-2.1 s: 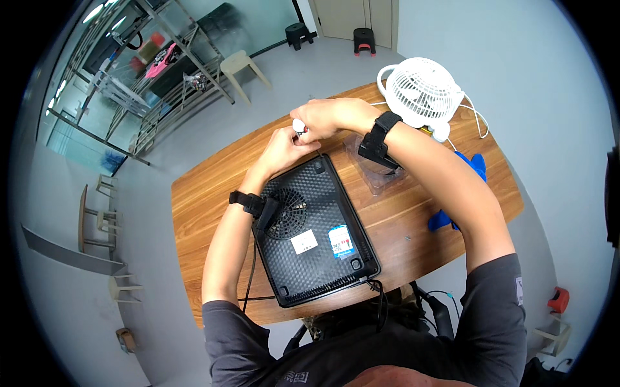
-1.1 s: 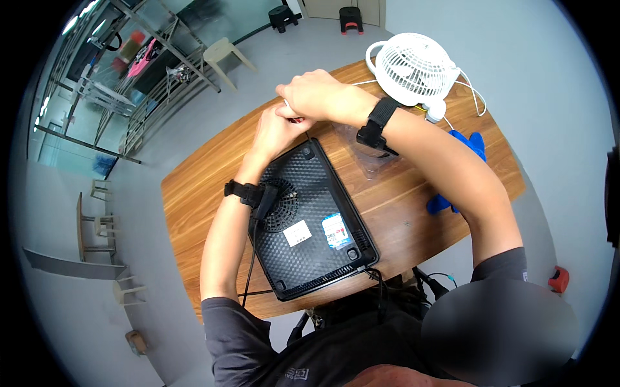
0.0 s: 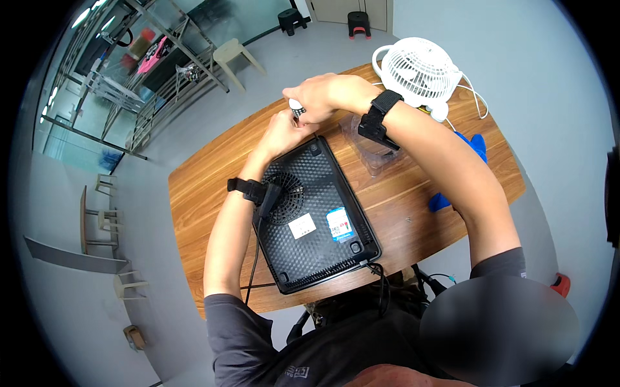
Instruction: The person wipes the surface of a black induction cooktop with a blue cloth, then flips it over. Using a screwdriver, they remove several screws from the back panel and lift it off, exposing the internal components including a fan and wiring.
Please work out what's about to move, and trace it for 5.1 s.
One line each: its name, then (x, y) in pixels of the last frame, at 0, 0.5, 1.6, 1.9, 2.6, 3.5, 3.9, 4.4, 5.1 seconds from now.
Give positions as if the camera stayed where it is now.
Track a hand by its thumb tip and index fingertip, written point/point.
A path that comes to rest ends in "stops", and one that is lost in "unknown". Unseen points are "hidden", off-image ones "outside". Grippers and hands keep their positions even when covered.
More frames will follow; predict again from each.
red and white screwdriver: (300, 113) (305, 120) (303, 119) (304, 127) (300, 126) (295, 122) (301, 117) (306, 119) (301, 122)
left hand: (315, 126)/(305, 123) (321, 129)/(312, 122) (306, 157)/(297, 148) (305, 160)/(297, 150) (307, 150)/(302, 140) (310, 129)/(303, 126) (310, 128)/(308, 124) (314, 131)/(306, 127) (317, 127)/(311, 125)
right hand: (304, 119)/(291, 98) (291, 113)/(304, 106) (287, 117)/(295, 101) (290, 133)/(300, 115) (291, 127)/(295, 111) (292, 121)/(287, 111) (284, 120)/(312, 103) (294, 119)/(306, 104) (293, 117)/(290, 105)

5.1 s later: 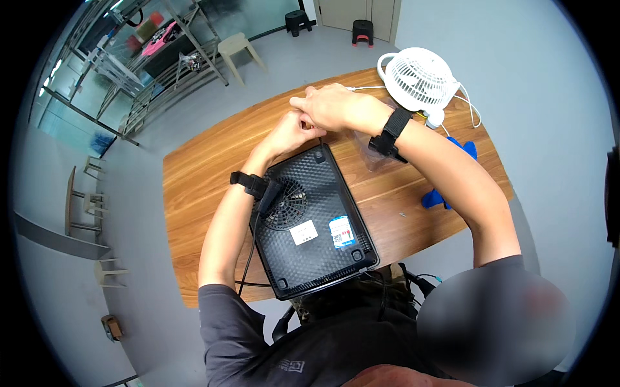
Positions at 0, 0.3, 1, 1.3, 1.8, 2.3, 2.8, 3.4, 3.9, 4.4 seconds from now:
red and white screwdriver: (310, 125) (315, 119) (319, 121) (310, 117) (315, 115) (317, 120) (321, 118) (320, 120) (323, 119) (311, 112)
right hand: (304, 119)/(301, 107) (300, 110)/(315, 92) (302, 108)/(318, 97) (298, 119)/(308, 105) (309, 112)/(309, 97) (303, 108)/(311, 99) (306, 108)/(323, 97) (308, 113)/(315, 98) (304, 110)/(324, 98) (300, 113)/(314, 97)

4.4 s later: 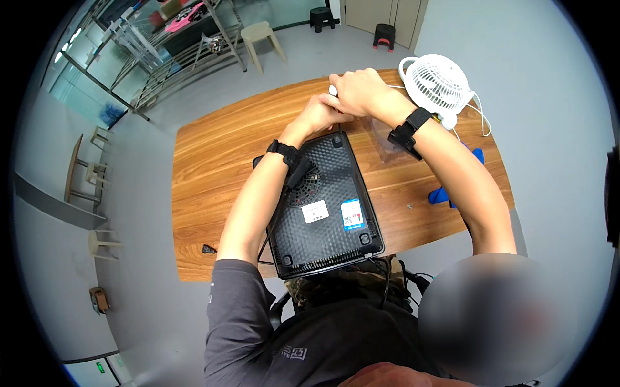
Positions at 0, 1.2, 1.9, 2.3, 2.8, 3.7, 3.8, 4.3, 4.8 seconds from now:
red and white screwdriver: (335, 100) (340, 108) (338, 104) (339, 104) (361, 104) (464, 156) (465, 156) (462, 158) (362, 136)
left hand: (352, 119)/(340, 116) (348, 123)/(342, 116) (346, 121)/(348, 109) (343, 124)/(339, 112) (353, 139)/(350, 135) (406, 197)/(404, 196) (406, 198)/(404, 197) (401, 199)/(404, 196) (325, 158)/(323, 146)
right hand: (325, 98)/(340, 86) (325, 101)/(346, 90) (326, 99)/(343, 88) (327, 96)/(342, 83) (348, 89)/(369, 82) (465, 138)/(474, 128) (466, 139)/(474, 128) (463, 140)/(471, 128) (345, 117)/(366, 108)

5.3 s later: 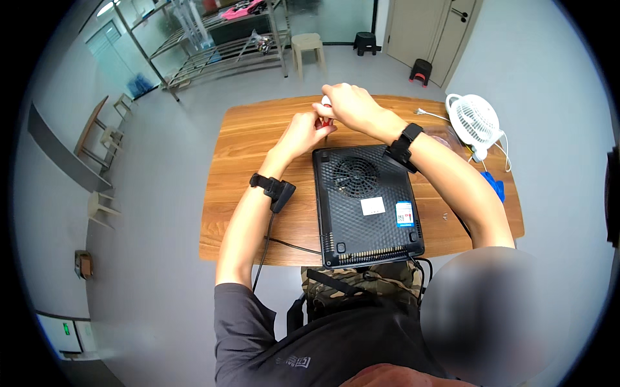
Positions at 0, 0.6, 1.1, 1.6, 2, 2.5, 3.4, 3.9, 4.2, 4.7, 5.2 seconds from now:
red and white screwdriver: (325, 119) (318, 125) (318, 126) (317, 131) (314, 129) (317, 127) (312, 127) (305, 126) (305, 119) stops
left hand: (333, 128)/(324, 125) (327, 136)/(315, 134) (327, 136)/(315, 132) (325, 141)/(322, 134) (324, 139)/(314, 134) (330, 134)/(317, 134) (326, 135)/(317, 130) (322, 134)/(310, 132) (323, 128)/(309, 129) (326, 129)/(312, 129) (326, 131)/(314, 130)
right hand: (314, 107)/(332, 102) (309, 116)/(324, 111) (306, 115)/(322, 110) (306, 124)/(321, 116) (304, 122)/(313, 111) (313, 118)/(320, 110) (303, 119)/(312, 109) (298, 123)/(306, 114) (296, 117)/(310, 109) (300, 118)/(311, 109) (299, 121)/(309, 113)

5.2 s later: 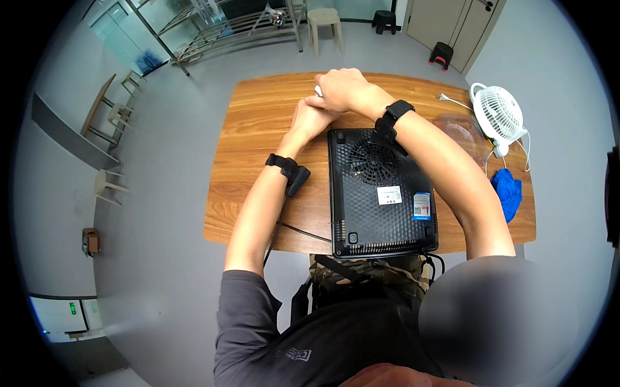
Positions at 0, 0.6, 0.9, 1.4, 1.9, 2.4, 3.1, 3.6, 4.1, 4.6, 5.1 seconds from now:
red and white screwdriver: (322, 98) (330, 102) (330, 105) (332, 103) (333, 102) stops
right hand: (314, 98)/(326, 90) (322, 96)/(330, 84) (324, 101)/(326, 88) (321, 99)/(331, 89) (322, 97)/(331, 83) (321, 96)/(334, 81) (323, 96)/(335, 85) (328, 96)/(330, 84) (325, 93)/(341, 83) stops

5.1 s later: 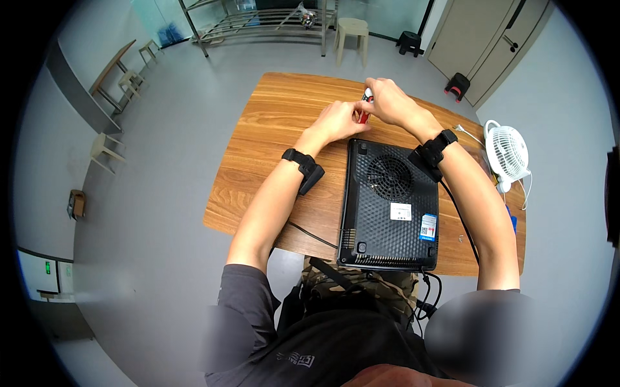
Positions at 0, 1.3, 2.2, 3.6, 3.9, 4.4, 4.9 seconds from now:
red and white screwdriver: (364, 110) (388, 109) (509, 229) (478, 248) (470, 244) (468, 241) (473, 239)
left hand: (363, 127)/(359, 120) (351, 139)/(343, 135) (447, 232)/(450, 223) (369, 226)/(364, 217) (362, 218)/(360, 205) (358, 220)/(359, 205) (358, 222)/(360, 206)
right hand: (359, 102)/(371, 92) (384, 102)/(397, 96) (514, 226)/(522, 228) (473, 256)/(486, 256) (464, 254)/(476, 253) (461, 251)/(473, 249) (455, 254)/(466, 246)

